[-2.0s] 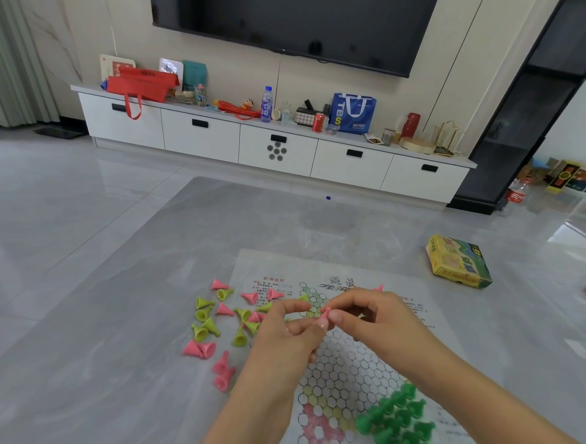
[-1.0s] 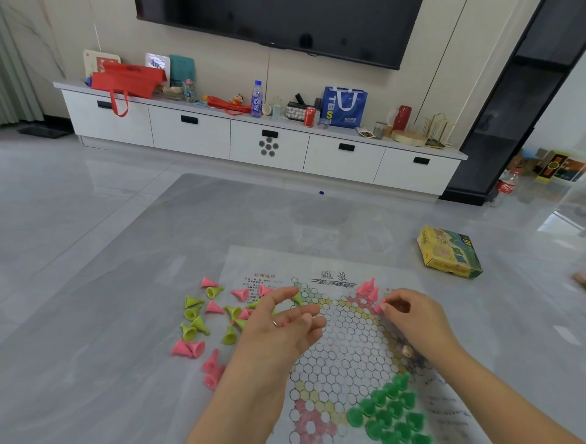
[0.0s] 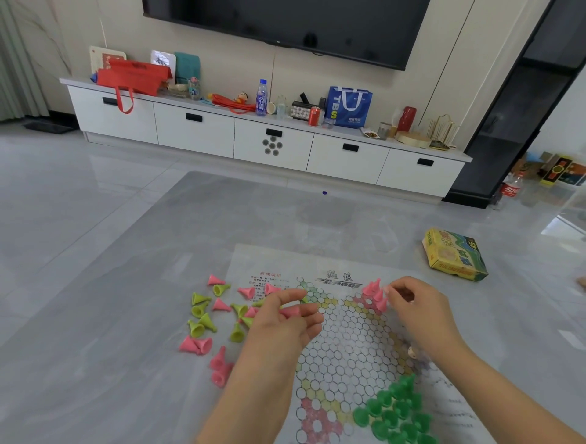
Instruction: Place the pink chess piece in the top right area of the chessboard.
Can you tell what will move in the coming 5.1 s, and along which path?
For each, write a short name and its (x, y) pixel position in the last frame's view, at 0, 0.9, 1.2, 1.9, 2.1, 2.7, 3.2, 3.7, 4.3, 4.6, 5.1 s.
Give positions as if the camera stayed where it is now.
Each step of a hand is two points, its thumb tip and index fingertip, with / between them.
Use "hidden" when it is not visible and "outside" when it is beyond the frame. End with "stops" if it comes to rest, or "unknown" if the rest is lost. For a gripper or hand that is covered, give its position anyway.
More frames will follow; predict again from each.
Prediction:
pink cone chess piece: (271, 289) (237, 283) (219, 286) (388, 275) (371, 290) (369, 299) stops
pink cone chess piece: (247, 292) (232, 300) (226, 304) (290, 291) (299, 300) (300, 302) (301, 304) (294, 318) (364, 269) (358, 286) (358, 293)
pink cone chess piece: (290, 312) (179, 298) hidden hidden hidden (277, 310) (281, 310) (286, 310) (292, 310) stops
left hand: (302, 318)/(310, 291) (183, 281)/(194, 270) (228, 282)/(244, 275) (294, 289)/(297, 295) (306, 299)/(305, 298) (307, 300)/(307, 300) (313, 299)/(302, 289) (310, 309)/(296, 299) (291, 304)/(302, 300) stops
right hand: (386, 286)/(382, 293) (244, 278)/(234, 278) (219, 280)/(215, 277) (384, 276)/(385, 275) (373, 288)/(374, 288) (368, 296)/(369, 295) (367, 255)/(360, 258) (295, 313)/(288, 300) (368, 263)/(360, 260) (363, 273)/(349, 271) (359, 275)/(348, 274)

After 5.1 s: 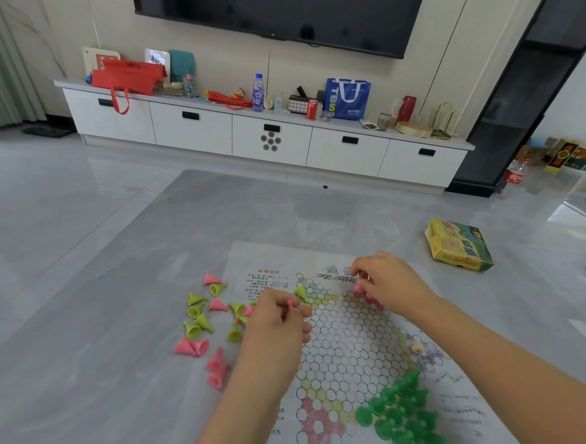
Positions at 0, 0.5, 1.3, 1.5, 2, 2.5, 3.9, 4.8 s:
pink cone chess piece: (291, 306) (291, 303) (172, 310) (164, 314) (171, 318) (122, 327) (270, 320) (273, 310)
pink cone chess piece: (248, 311) (248, 311) (244, 312) (243, 313) (182, 320) (131, 329) hidden (272, 324)
pink cone chess piece: (184, 347) (184, 347) hidden hidden hidden (185, 350) (391, 302) (386, 310)
left hand: (289, 301)/(301, 298) (291, 302)/(303, 298) (175, 279)/(185, 268) (169, 285)/(180, 270) (178, 288)/(187, 277) (135, 302)/(134, 280) (282, 284)/(291, 273) (276, 294)/(297, 284)
right hand: (360, 269)/(348, 269) (353, 267)/(348, 263) (245, 311)/(237, 307) (246, 306)/(236, 308) (188, 272)/(177, 267) (182, 345)/(190, 336) (390, 302)/(389, 301) (387, 307)/(387, 304)

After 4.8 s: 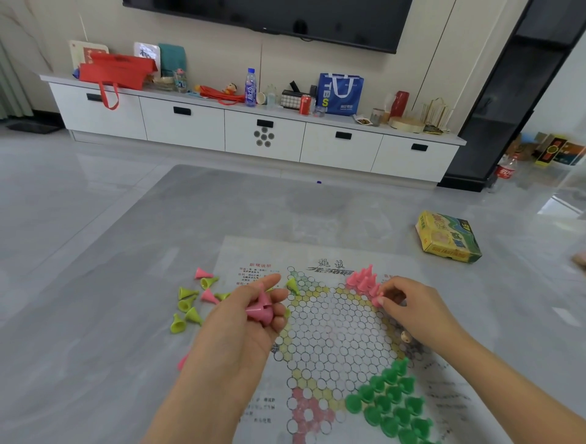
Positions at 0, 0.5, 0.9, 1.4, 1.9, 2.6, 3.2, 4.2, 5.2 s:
pink cone chess piece: (263, 301) (293, 293) (297, 291) (367, 293) (366, 294) (364, 294) (364, 294) (364, 294) hidden
pink cone chess piece: (261, 315) hidden hidden hidden (254, 296) (223, 296) (129, 298) (174, 299) (158, 283)
pink cone chess piece: (182, 363) (182, 363) (182, 363) (182, 363) (182, 363) (182, 363) (182, 363) (168, 298) (152, 298)
pink cone chess piece: (204, 358) (204, 358) (204, 358) hidden hidden hidden (204, 354) hidden (271, 287)
left hand: (266, 286)/(286, 276) (291, 289)/(287, 273) (297, 288)/(295, 274) (266, 317)/(275, 291) (265, 304)/(277, 288) (219, 276)/(234, 268) (136, 269)/(142, 260) (177, 277)/(190, 266) (172, 277)/(177, 266)
right hand: (377, 298)/(377, 296) (314, 276)/(301, 273) (292, 284)/(289, 290) (367, 285)/(364, 290) (368, 283)/(361, 291) (350, 268)/(348, 270) (188, 361)/(188, 337) (173, 274)/(167, 255) (270, 284)/(270, 282)

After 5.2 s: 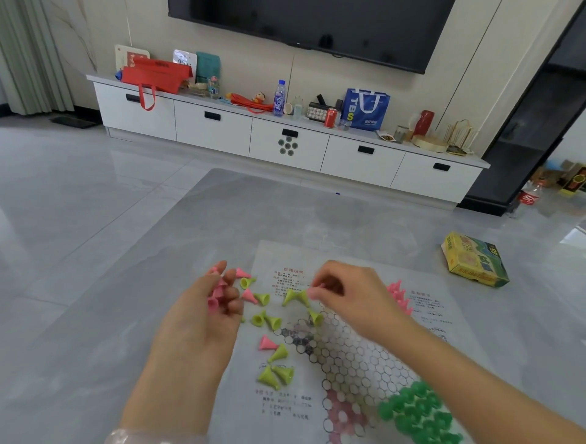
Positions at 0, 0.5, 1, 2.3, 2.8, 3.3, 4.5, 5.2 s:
pink cone chess piece: (216, 278) (311, 287) (326, 290) (340, 292) (369, 285) (372, 294) stops
pink cone chess piece: (213, 303) (267, 310) (315, 315) hidden (310, 323) (303, 321) hidden hidden
pink cone chess piece: (219, 291) hidden hidden hidden hidden (310, 295) (215, 265) (251, 263)
pink cone chess piece: (314, 292) (383, 293) (383, 301) hidden (385, 302) hidden hidden hidden
left hand: (227, 274)/(234, 265) (314, 286)/(317, 287) (327, 293)/(332, 294) (337, 297)/(334, 303) (318, 302)/(323, 294) (300, 274)/(320, 291) (220, 261)/(220, 263) (231, 273)/(241, 274)
right hand: (313, 289)/(312, 287) (390, 286)/(386, 292) (380, 292)/(377, 292) (335, 293)/(329, 293) (366, 279)/(371, 282) (366, 288)/(371, 289) (269, 281)/(264, 276) (260, 253)/(253, 257)

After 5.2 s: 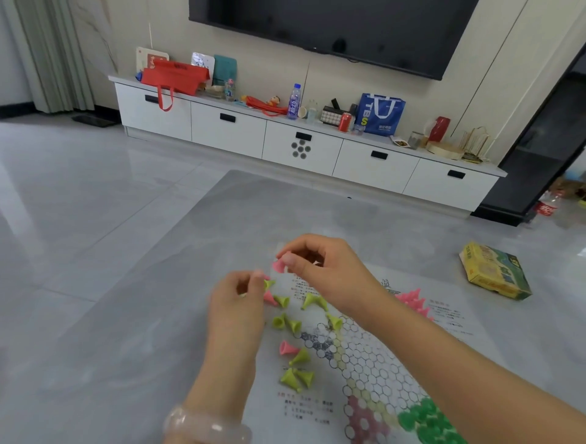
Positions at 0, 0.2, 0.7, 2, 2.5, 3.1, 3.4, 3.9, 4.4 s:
pink cone chess piece: (279, 265) (344, 271) (453, 299) (435, 337) stops
pink cone chess piece: (288, 349) (288, 349) (288, 349) (288, 349) (288, 349) (304, 322) (415, 298) (420, 325) (417, 330)
pink cone chess piece: (269, 298) (270, 299) (276, 267) (317, 272) (288, 264) (292, 273) (300, 279) (314, 284) (311, 283)
left hand: (256, 275)/(265, 276) (262, 293)/(271, 270) (277, 261)/(282, 262) (321, 266)/(328, 266) (293, 264)/(297, 263) (297, 273)/(299, 271) (306, 276)/(307, 276) (318, 279)/(321, 281) (317, 278)/(318, 281)
right hand: (287, 256)/(279, 259) (350, 262)/(342, 265) (454, 295)/(448, 298) (451, 319)/(447, 313) (307, 327)/(299, 324) (301, 322)/(301, 321) (420, 293)/(407, 293) (419, 312)/(412, 315) (417, 313)/(412, 317)

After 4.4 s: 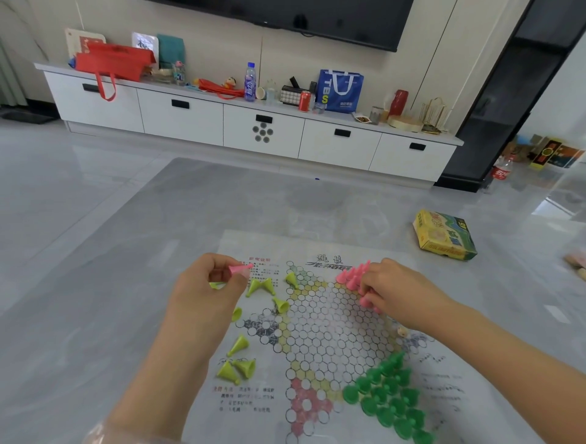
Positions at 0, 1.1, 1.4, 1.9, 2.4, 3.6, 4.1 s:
pink cone chess piece: (240, 269) (290, 275) (294, 279) (304, 274) (353, 291) hidden (340, 294)
left hand: (245, 263)/(247, 266) (288, 263)/(302, 300) (293, 264)/(304, 303) (296, 269)/(313, 282) (262, 295)/(275, 278) (159, 274)/(160, 256) (153, 298)/(154, 271)
right hand: (363, 286)/(359, 291) (314, 256)/(299, 253) (299, 269)/(288, 266) (312, 266)/(306, 267) (351, 282)/(349, 288) (264, 287)/(261, 282) (197, 260)/(195, 256)

